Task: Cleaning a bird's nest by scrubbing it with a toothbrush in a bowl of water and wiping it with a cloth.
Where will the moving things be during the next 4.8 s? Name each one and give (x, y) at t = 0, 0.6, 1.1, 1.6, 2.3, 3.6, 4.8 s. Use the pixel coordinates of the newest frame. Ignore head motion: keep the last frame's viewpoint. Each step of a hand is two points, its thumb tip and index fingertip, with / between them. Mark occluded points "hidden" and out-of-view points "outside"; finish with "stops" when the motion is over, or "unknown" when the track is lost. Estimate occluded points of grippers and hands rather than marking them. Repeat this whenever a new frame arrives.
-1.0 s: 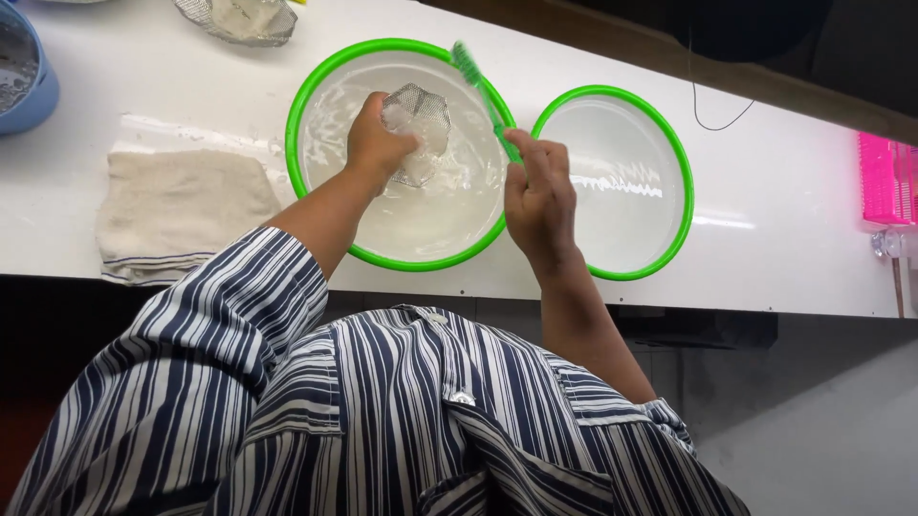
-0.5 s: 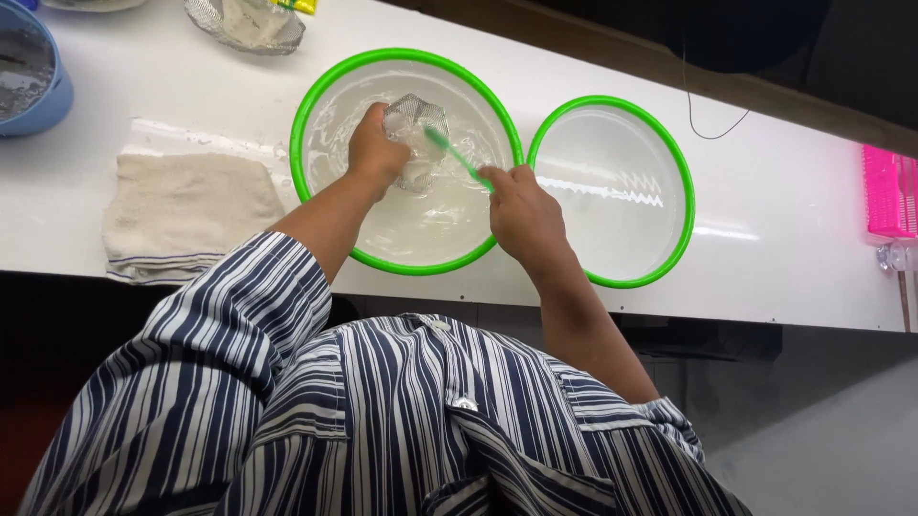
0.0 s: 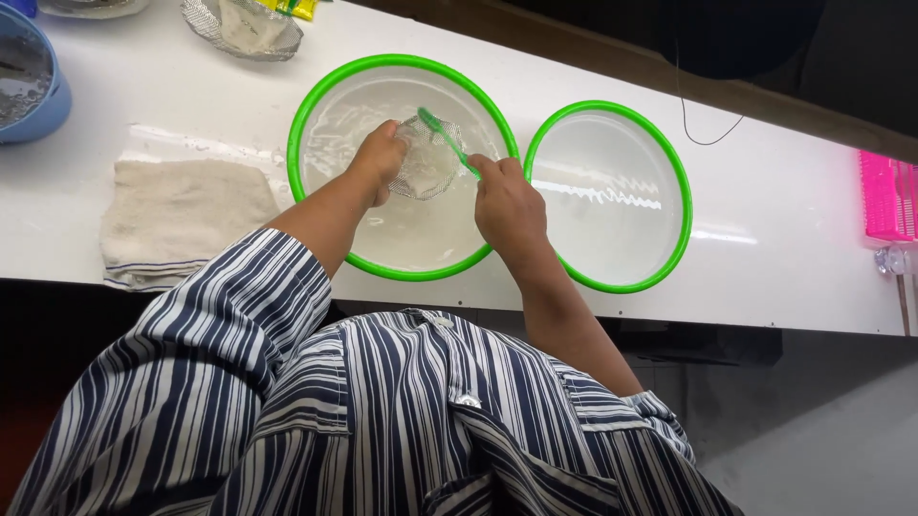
metal mesh strainer with bird's nest: (426, 158) (429, 159) (423, 148) (417, 145) (414, 138) (417, 149) (452, 136)
green toothbrush: (455, 148) (456, 144) (467, 150) (466, 146) (465, 169) (463, 178) (628, 199)
left hand: (404, 141)/(406, 128) (403, 144)/(413, 132) (410, 157)/(409, 122) (405, 154)/(403, 121) (398, 152)/(401, 114) (397, 161)/(405, 126) (452, 140)/(440, 105)
right hand: (487, 185)/(474, 162) (490, 181)/(476, 160) (499, 192)/(488, 166) (498, 192)/(485, 164) (497, 204)/(487, 184) (498, 203)/(485, 186) (634, 253)/(640, 232)

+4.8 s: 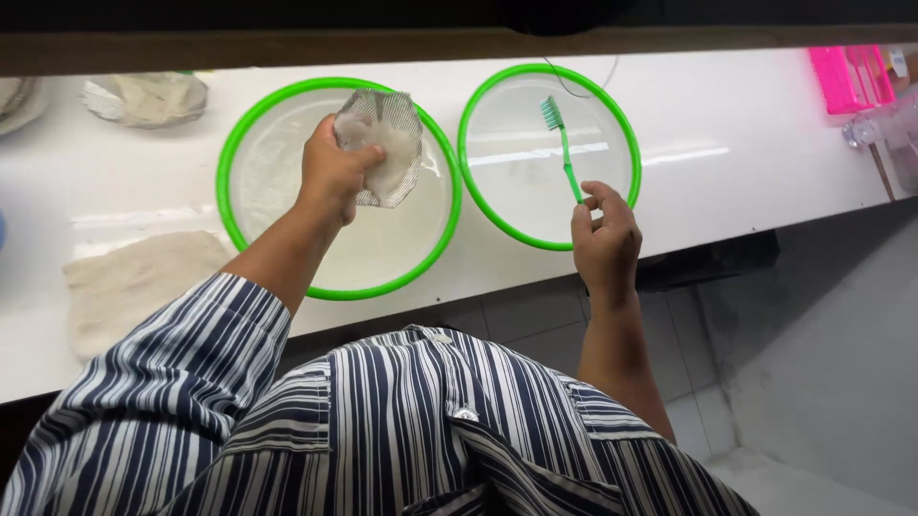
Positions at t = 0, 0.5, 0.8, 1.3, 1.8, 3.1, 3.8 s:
metal mesh strainer with bird's nest: (382, 146) (552, 145) (542, 157) (538, 151) (520, 156) (496, 129) (521, 145)
green toothbrush: (567, 159) (638, 164) (603, 161) (619, 147) (590, 168) (557, 181) (603, 135)
left hand: (382, 151)/(361, 120) (544, 154)/(532, 129) (537, 164)/(513, 143) (533, 150)/(516, 132) (511, 154)/(499, 134) (481, 139)/(468, 111) (506, 146)/(495, 119)
right hand: (586, 210)/(586, 188) (659, 202)/(658, 186) (629, 198)/(624, 182) (647, 183)/(642, 165) (619, 197)/(611, 181) (588, 210)/(577, 194) (624, 173)/(619, 154)

